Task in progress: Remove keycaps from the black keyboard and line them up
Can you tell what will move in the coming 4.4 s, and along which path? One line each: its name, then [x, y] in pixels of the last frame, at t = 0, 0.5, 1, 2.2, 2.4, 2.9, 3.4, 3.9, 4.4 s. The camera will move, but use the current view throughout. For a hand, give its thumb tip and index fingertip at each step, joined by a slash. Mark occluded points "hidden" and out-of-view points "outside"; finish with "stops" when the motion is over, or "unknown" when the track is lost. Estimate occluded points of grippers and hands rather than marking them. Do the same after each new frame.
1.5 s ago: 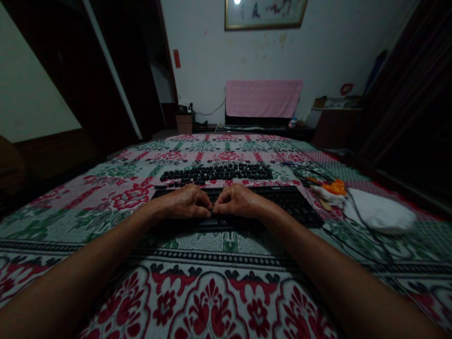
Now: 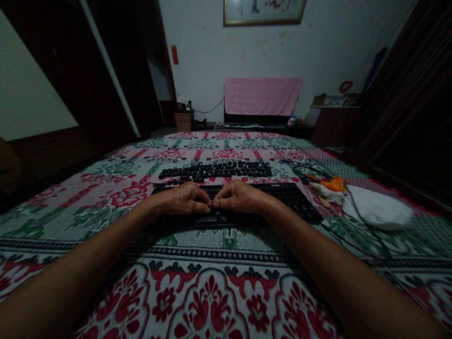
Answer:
black keycap: [213, 208] [211, 205] [212, 206] [211, 210] [211, 209] [211, 208] [211, 208] [200, 185] [203, 178]
left hand: [208, 212]/[210, 214] [207, 209]/[208, 212] [207, 210]/[210, 213] [207, 213]/[209, 214] [210, 210]/[206, 216] [208, 209]/[203, 214] [209, 209]/[207, 212] [198, 188]/[198, 191] [201, 179]/[203, 174]
right hand: [217, 204]/[215, 208] [218, 205]/[216, 207] [218, 205]/[216, 207] [215, 211]/[214, 211] [215, 209]/[215, 211] [215, 208]/[215, 211] [213, 210]/[216, 211] [217, 188]/[214, 191] [219, 189]/[218, 193]

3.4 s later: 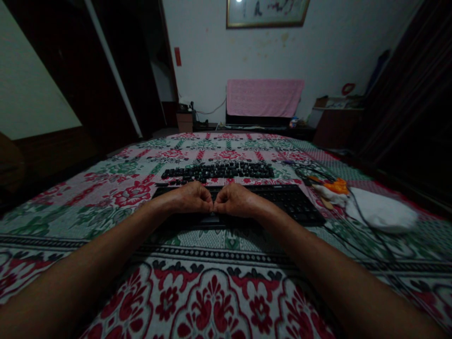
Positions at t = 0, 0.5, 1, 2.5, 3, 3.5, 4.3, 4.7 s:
black keycap: [213, 208] [202, 186] [205, 179] hidden hidden hidden hidden hidden
left hand: [212, 209]/[210, 212] [201, 188]/[201, 191] [203, 180]/[206, 175] [203, 214]/[207, 212] [204, 215]/[204, 211] [203, 216]/[206, 212] [204, 212]/[203, 211] [204, 210]/[203, 211]
right hand: [215, 210]/[219, 211] [220, 188]/[216, 191] [222, 189]/[220, 194] [222, 193]/[219, 197] [208, 206]/[209, 206] [207, 208]/[209, 206] [209, 208]/[208, 208] [210, 203]/[211, 206]

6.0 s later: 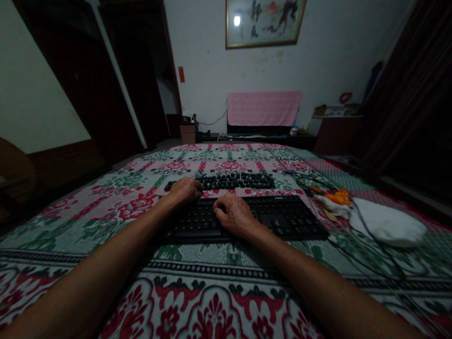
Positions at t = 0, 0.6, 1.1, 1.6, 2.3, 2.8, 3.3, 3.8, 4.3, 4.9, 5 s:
black keycap: hidden hidden hidden [197, 226] [199, 222] [200, 223] [186, 199] [185, 192] [195, 191] [192, 193] hidden
left hand: [199, 193]/[201, 189] [193, 227]/[199, 225] [195, 228]/[200, 227] [195, 229]/[199, 227] [198, 225]/[201, 226] [198, 225]/[200, 226] [185, 200]/[188, 200] [183, 191]/[185, 189] [190, 194]/[197, 188] [189, 195]/[194, 190] [189, 198]/[193, 192]
right hand: [218, 209]/[216, 210] [219, 211]/[216, 211] [219, 210]/[215, 212] [198, 220]/[206, 219] [198, 221]/[206, 220] [201, 221]/[205, 221] [205, 198]/[206, 202] stops

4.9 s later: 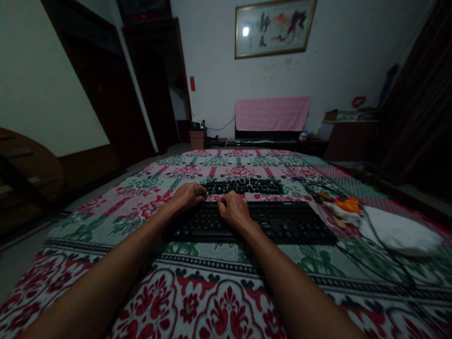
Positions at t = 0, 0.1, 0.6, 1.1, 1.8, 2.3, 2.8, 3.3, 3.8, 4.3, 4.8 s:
left hand: [203, 198]/[207, 193] [203, 201]/[207, 196] [203, 221]/[206, 215] [203, 228]/[206, 222] [199, 228]/[205, 225] [200, 228]/[205, 223] [200, 228]/[206, 225] [200, 227]/[206, 224] [202, 225]/[206, 224] stops
right hand: [221, 202]/[221, 205] [221, 202]/[221, 205] [221, 202]/[220, 205] [221, 203]/[221, 204] [221, 203]/[221, 204] [213, 210]/[216, 204] [206, 219]/[210, 210] [205, 220]/[210, 210] [205, 222]/[210, 211] [209, 219]/[210, 219] [208, 221]/[209, 221]

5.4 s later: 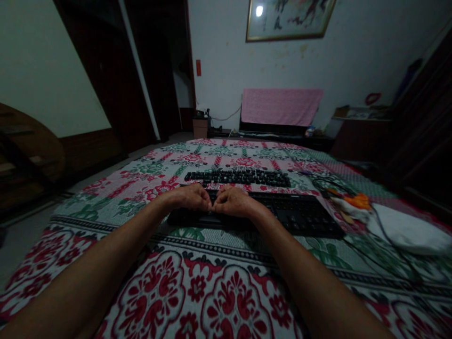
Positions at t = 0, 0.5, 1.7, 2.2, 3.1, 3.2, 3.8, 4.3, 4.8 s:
black keycap: [212, 208] [212, 208] [211, 209] [196, 185] hidden hidden hidden hidden hidden
left hand: [211, 210]/[208, 212] [210, 209]/[208, 211] [212, 209]/[207, 211] [198, 187]/[196, 192] [206, 204]/[203, 206] [210, 209]/[207, 211] [211, 211]/[210, 212] [210, 211]/[209, 212] [209, 205]/[208, 206]

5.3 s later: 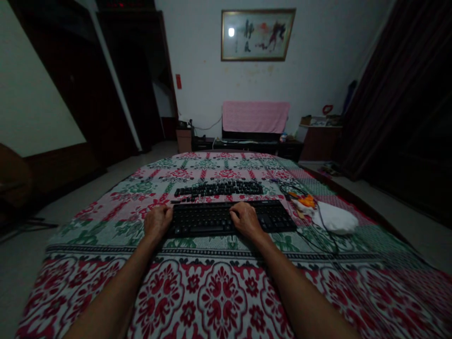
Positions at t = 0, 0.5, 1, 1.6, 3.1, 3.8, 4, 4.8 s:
right hand: [233, 212]/[231, 212] [236, 210]/[233, 211] [237, 210]/[234, 210] [207, 208]/[205, 207] [193, 200]/[195, 200] [202, 210]/[200, 207] [202, 212]/[199, 210] [196, 216]/[200, 214]

